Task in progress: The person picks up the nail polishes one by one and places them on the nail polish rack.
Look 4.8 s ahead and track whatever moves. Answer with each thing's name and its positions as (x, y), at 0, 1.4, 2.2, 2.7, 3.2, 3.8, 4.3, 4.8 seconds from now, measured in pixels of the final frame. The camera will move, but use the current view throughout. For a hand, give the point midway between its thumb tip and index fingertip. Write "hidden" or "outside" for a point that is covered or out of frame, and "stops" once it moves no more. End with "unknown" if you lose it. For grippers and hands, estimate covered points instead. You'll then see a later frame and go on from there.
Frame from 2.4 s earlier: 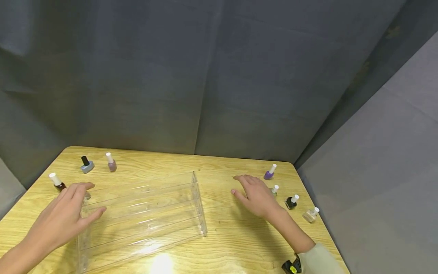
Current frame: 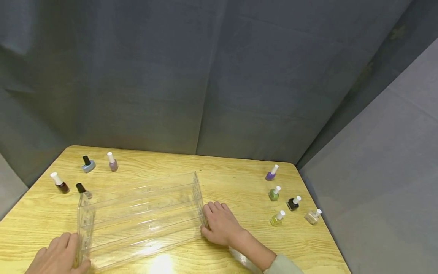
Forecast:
clear acrylic tiered rack: (143, 219) (155, 209) (175, 199) (181, 194) (184, 189) (185, 184) (187, 182) (189, 179)
left hand: (97, 252) (109, 236) (132, 217) (139, 209) (144, 203) (146, 197) (148, 193) (151, 193)
right hand: (212, 221) (221, 214) (236, 209) (241, 205) (242, 202) (242, 199) (242, 196) (243, 195)

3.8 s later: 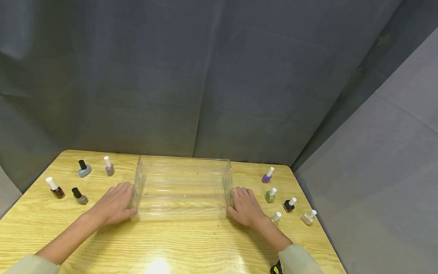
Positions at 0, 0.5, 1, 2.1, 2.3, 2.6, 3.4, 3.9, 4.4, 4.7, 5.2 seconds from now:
clear acrylic tiered rack: (183, 187) (185, 184) (186, 182) (188, 178) stops
left hand: (143, 200) (145, 196) (148, 196) (151, 190) stops
right hand: (239, 201) (239, 198) (240, 197) (240, 192) (239, 192) (239, 192) (258, 191) (279, 200) (281, 214) (280, 214) (278, 216)

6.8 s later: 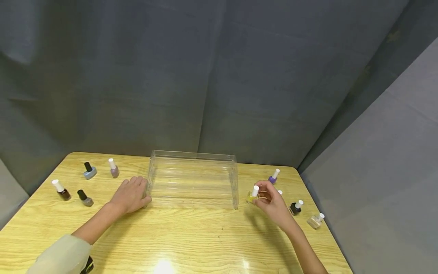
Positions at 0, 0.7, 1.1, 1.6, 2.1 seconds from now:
yellow nail polish bottle: (253, 195) (228, 175) (212, 165) (195, 154) (179, 149)
right hand: (259, 192) (235, 172) (219, 162) (202, 152) (188, 147)

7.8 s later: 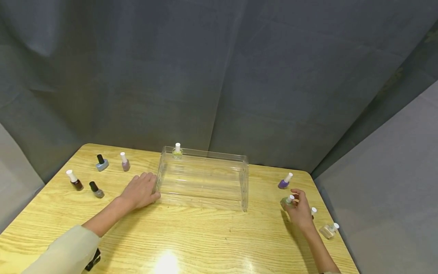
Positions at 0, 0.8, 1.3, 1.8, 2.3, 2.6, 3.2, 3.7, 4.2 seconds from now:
green nail polish bottle: (287, 202) (286, 202) (284, 202) (280, 190) (265, 176) (252, 168) (232, 161) (218, 155) (210, 151)
right hand: (292, 195) (292, 198) (291, 198) (287, 186) (272, 173) (260, 165) (239, 157) (225, 152) (217, 148)

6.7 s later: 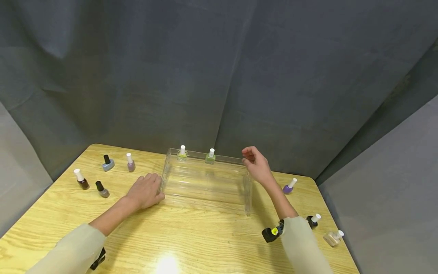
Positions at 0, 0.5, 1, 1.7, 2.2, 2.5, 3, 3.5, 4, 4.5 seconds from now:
black nail polish bottle with white cap: (313, 221) (313, 221) (313, 221) (313, 221) (313, 221) (313, 220) (305, 216) (288, 188) (263, 164) (246, 156)
right hand: (249, 156) (276, 175) (300, 191) (316, 207) (315, 214) (318, 216) (312, 211) (295, 184) (270, 160) (254, 154)

